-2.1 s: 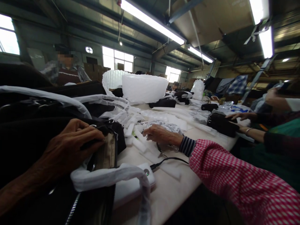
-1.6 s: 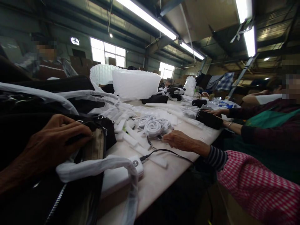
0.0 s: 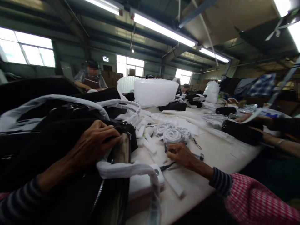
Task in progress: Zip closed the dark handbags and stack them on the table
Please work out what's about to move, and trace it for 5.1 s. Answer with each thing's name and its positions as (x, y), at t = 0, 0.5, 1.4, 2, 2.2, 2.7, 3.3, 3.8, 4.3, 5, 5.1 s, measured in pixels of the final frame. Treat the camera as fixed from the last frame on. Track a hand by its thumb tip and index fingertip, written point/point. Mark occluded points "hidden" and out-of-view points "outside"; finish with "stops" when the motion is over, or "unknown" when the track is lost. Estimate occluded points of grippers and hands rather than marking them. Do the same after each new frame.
black handbag with white-wrapped handles: (84, 175) (76, 185) (76, 190) (75, 189) (75, 190) (76, 190) (77, 191) (79, 190) (82, 184) (86, 180) (83, 182)
left hand: (119, 138)/(118, 139) (116, 132)/(114, 138) (114, 131)/(113, 137) (114, 131)/(114, 137) (114, 131)/(113, 138) (114, 131)/(114, 138) (114, 131)/(114, 137) (115, 134)/(117, 138) (114, 140)/(114, 143) (116, 139)/(114, 141) (117, 139)/(113, 142)
right hand: (170, 152)/(173, 156) (129, 140)/(134, 147) (118, 138)/(123, 146) (119, 139)/(124, 148) (119, 139)/(124, 148) (120, 139)/(125, 148) (121, 140)/(126, 148) (120, 139)/(124, 146) (121, 141)/(122, 143) stops

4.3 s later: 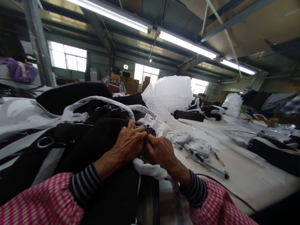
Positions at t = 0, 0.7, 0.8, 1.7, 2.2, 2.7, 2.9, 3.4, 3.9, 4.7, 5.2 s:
black handbag with white-wrapped handles: (117, 175) (121, 172) (120, 172) (121, 170) (117, 175) (120, 175) (120, 175) (120, 172) (120, 157) (119, 160) (114, 169)
left hand: (143, 140)/(142, 143) (145, 140)/(142, 141) (147, 140)/(142, 142) (152, 133)/(149, 137) (147, 135)/(146, 133) (146, 134)/(146, 139) (147, 134)/(146, 138) (147, 135)/(146, 139) (148, 135)/(146, 139) (147, 138)/(145, 139) (140, 175)/(159, 185)
right hand: (148, 142)/(148, 145) (149, 142)/(149, 144) (150, 144)/(150, 146) (157, 134)/(154, 138) (158, 130)/(158, 128) (153, 131)/(154, 135) (151, 132)/(152, 136) (149, 133)/(149, 137) (148, 134)/(149, 138) (152, 135)/(154, 138) (162, 167)/(160, 144)

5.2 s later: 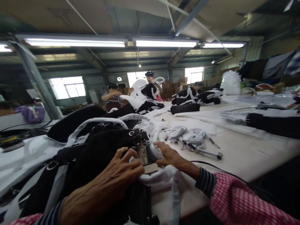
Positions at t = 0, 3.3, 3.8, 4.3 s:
black handbag with white-wrapped handles: (110, 175) (121, 117) (127, 117) hidden
black handbag with white-wrapped handles: (52, 178) (104, 167) (102, 169) (100, 170)
left hand: (128, 174)/(144, 179) (97, 154)/(103, 154) unknown
right hand: (157, 164)/(153, 145) (82, 131)/(83, 133) (90, 131)/(90, 131) unknown

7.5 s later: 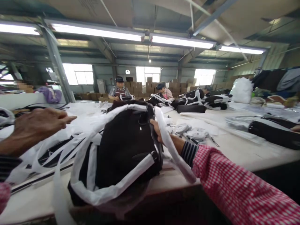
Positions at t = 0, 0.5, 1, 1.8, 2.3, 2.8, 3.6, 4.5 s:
black handbag with white-wrapped handles: hidden hidden (140, 147) (139, 145) (136, 149) (141, 150) (133, 147) (137, 147)

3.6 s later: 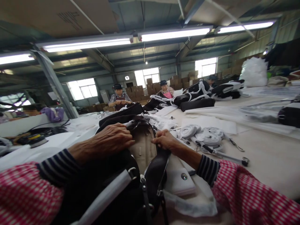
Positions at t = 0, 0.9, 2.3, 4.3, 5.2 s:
black handbag with white-wrapped handles: (122, 172) (132, 166) (127, 157) (124, 159) (128, 152)
left hand: (135, 143)/(126, 149) (141, 135)/(144, 136) (145, 140)/(146, 145) (144, 140)/(143, 143) (143, 140)/(143, 144)
right hand: (151, 141)/(156, 142) (147, 135)/(146, 134) (181, 114)/(181, 112) unknown

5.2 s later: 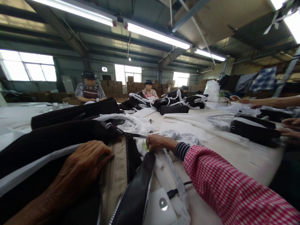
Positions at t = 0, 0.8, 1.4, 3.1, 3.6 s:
black handbag with white-wrapped handles: (77, 178) (67, 200) (67, 201) (65, 216) (65, 217)
small light-green tag: (146, 145) (141, 144) (112, 146) hidden hidden
left hand: (110, 154)/(109, 159) (108, 146)/(107, 149) unknown
right hand: (151, 150)/(150, 150) (143, 141)/(144, 141) (118, 140)/(121, 142) (112, 157)/(112, 163) (124, 169)/(100, 169)

